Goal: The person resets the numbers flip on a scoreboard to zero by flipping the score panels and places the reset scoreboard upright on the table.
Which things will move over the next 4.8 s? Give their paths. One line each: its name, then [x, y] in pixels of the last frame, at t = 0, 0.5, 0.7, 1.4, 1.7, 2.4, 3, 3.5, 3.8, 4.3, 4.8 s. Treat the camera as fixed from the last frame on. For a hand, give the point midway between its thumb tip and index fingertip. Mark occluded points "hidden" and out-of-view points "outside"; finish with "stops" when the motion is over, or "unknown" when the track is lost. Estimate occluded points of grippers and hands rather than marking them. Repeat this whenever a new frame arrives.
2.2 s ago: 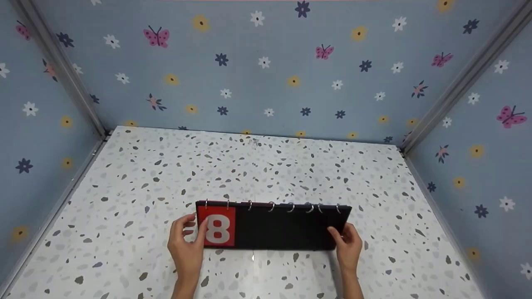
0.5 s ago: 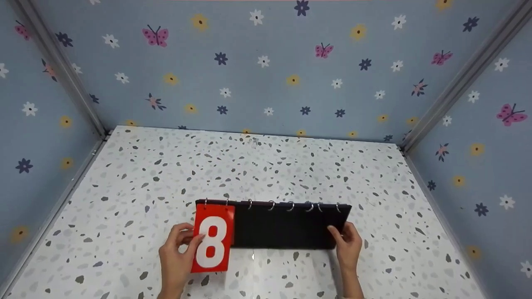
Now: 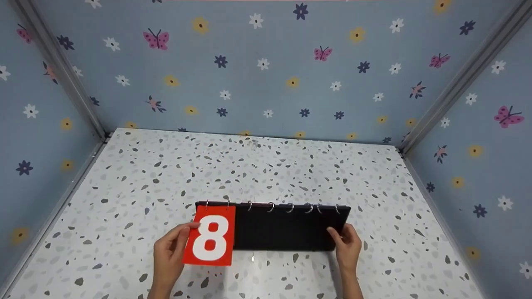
red number 8 flip card: [210, 237] [212, 203] [213, 188] [218, 172] [218, 177] hidden hidden hidden hidden hidden hidden
red number 9 flip card: hidden [216, 228] [216, 228] [216, 228] [216, 228] [216, 228] [216, 228] [216, 228] [216, 227] [214, 227] [211, 241]
left hand: [189, 220] [192, 201] [193, 189] [201, 168] [201, 171] [189, 189] [198, 216] [199, 220] [197, 219] [198, 221] [191, 227]

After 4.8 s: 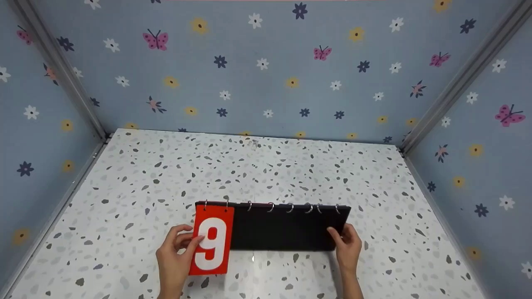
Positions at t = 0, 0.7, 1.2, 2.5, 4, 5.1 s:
black flip scoreboard: [273, 227] [273, 227] [273, 227] [273, 227] [269, 226] [258, 220]
red number 9 flip card: [211, 241] [208, 224] [214, 191] [218, 187] hidden hidden
left hand: [191, 227] [188, 214] [192, 188] [199, 180] [204, 197] [203, 167]
right hand: [326, 222] [326, 222] [326, 222] [326, 222] [322, 227] [296, 262]

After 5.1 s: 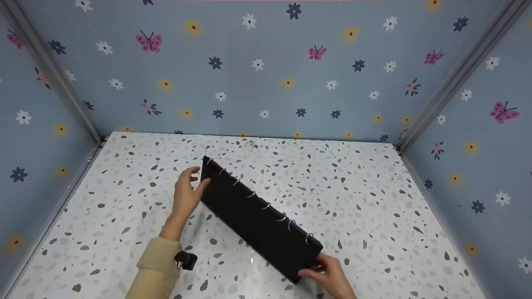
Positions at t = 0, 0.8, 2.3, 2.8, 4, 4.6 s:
black flip scoreboard: [256, 222] [254, 217] [252, 211] [261, 209] [265, 208] [267, 210]
red number 9 flip card: hidden hidden [272, 164] [292, 175] [308, 188] [317, 206]
left hand: [200, 170] [293, 244] [212, 249] [203, 234] [185, 220] [195, 208]
right hand: [295, 263] [323, 233] [318, 213] [313, 199] [309, 181] [319, 200]

